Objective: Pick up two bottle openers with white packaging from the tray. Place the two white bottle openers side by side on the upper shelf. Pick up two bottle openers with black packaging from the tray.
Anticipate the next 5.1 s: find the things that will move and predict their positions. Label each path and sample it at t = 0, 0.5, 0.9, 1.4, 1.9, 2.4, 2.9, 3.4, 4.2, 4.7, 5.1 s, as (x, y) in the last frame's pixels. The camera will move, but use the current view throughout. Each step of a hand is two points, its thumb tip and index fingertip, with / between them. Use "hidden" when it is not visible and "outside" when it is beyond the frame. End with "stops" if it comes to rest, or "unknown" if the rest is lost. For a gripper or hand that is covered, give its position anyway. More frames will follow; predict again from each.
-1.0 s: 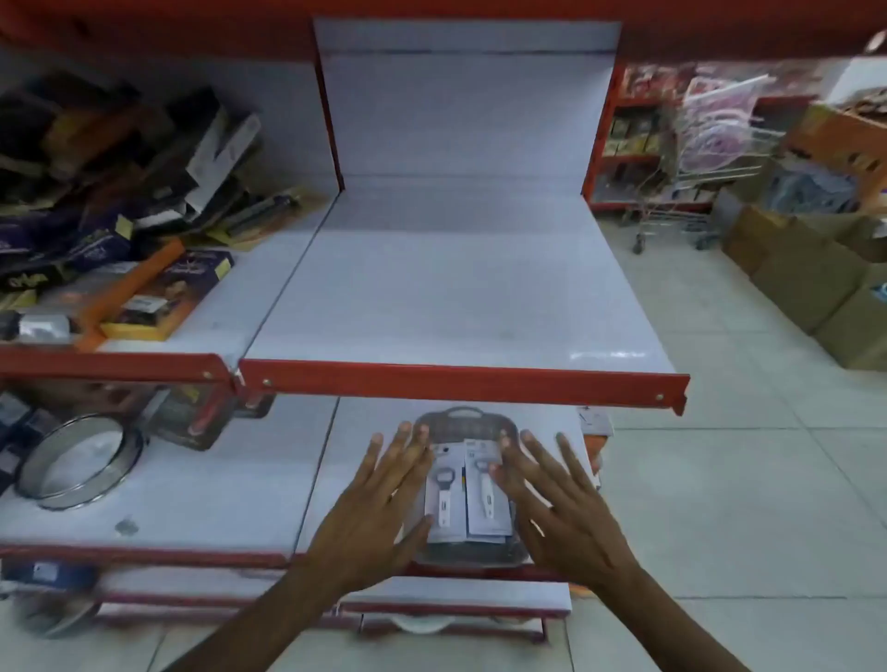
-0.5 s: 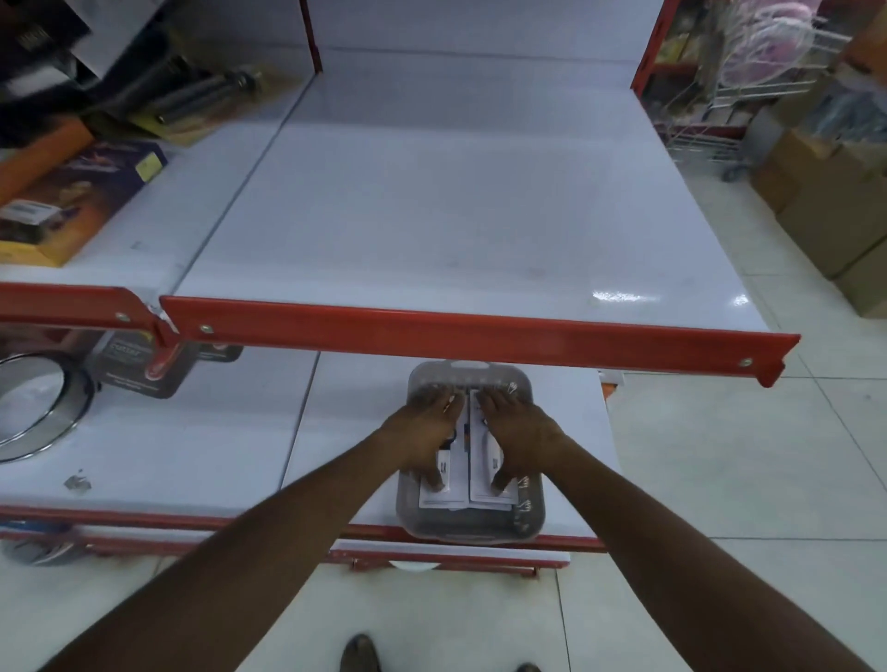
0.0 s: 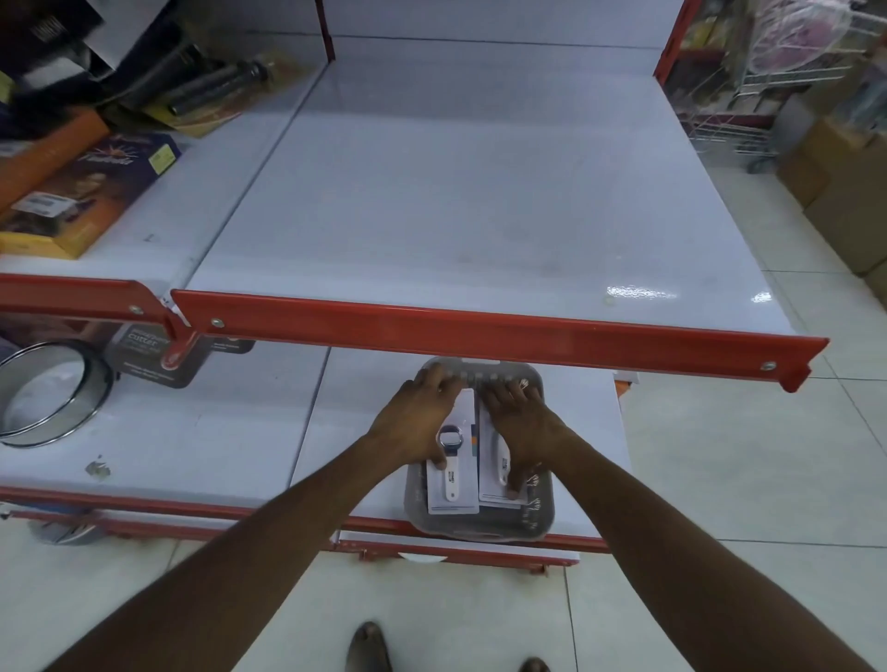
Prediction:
white bottle opener in pack: (452, 459) (435, 468) (326, 358) (395, 212) (403, 223) (417, 242) (419, 250) (429, 266) stops
white bottle opener in pack: (499, 459) (513, 473) (642, 328) (514, 202) (509, 233) (503, 247) (504, 255) (501, 263) stops
black bottle opener in pack: hidden (459, 469) (459, 469) (459, 469) (459, 469) (459, 469) (459, 469) (459, 469) (459, 469) (465, 451) hidden
black bottle opener in pack: hidden (511, 486) (511, 486) (511, 486) (511, 486) (511, 486) (511, 486) (511, 486) (511, 486) (524, 457) hidden
left hand: (448, 459)/(460, 377) (431, 458)/(440, 444) (339, 246)/(268, 184) (391, 152)/(378, 139) (409, 259)/(423, 193) (415, 282)/(428, 211) (416, 288)/(427, 213) (420, 363)/(421, 247) (473, 478)/(471, 388) (456, 449)/(450, 407) (423, 375)/(392, 331)
right hand: (503, 478)/(484, 382) (521, 459)/(501, 433) (628, 215)/(587, 158) (538, 140)/(511, 114) (502, 259)/(509, 201) (487, 292)/(490, 216) (487, 303)/(489, 225) (570, 377)/(569, 299) (485, 483)/(476, 390) (517, 447)/(512, 415) (658, 353)/(666, 304)

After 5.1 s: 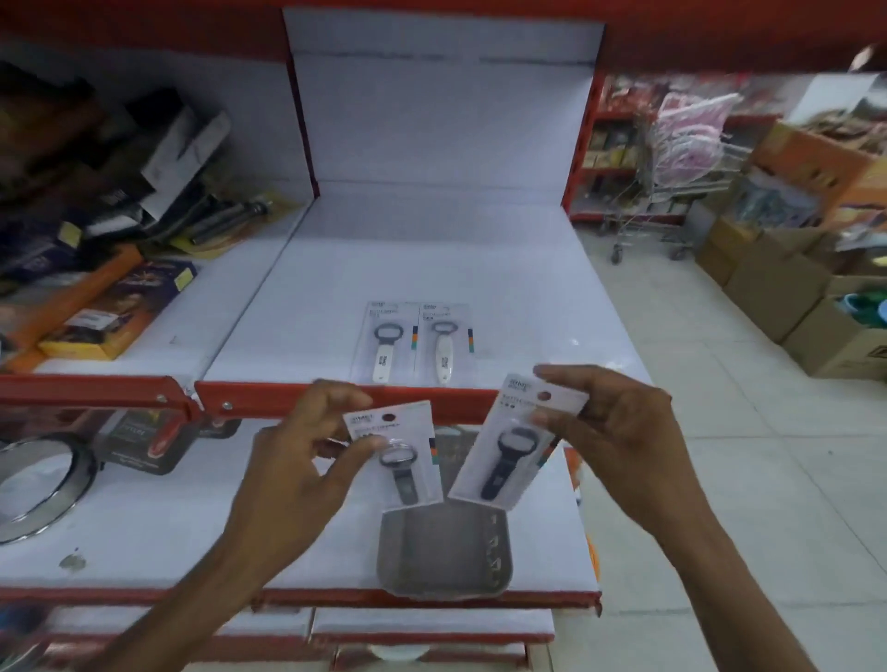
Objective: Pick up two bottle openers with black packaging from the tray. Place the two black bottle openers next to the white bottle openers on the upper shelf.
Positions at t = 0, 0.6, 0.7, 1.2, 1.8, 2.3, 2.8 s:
black bottle opener in pack: (398, 457) (495, 312) (501, 321) (520, 337) (541, 347) (540, 359) (536, 359)
black bottle opener in pack: (516, 443) (580, 314) (577, 322) (588, 339) (593, 348) (596, 358) hidden
left hand: (386, 433)/(364, 402) (460, 257)/(446, 232) (463, 264)/(453, 242) (495, 329)/(483, 295) (511, 358)/(508, 314) (515, 370)/(511, 320) (455, 376)/(458, 314)
right hand: (540, 409)/(539, 377) (560, 248)/(564, 238) (560, 261)/(569, 251) (548, 336)/(546, 301) (550, 354)/(550, 319) (546, 363)/(551, 329) (498, 362)/(497, 329)

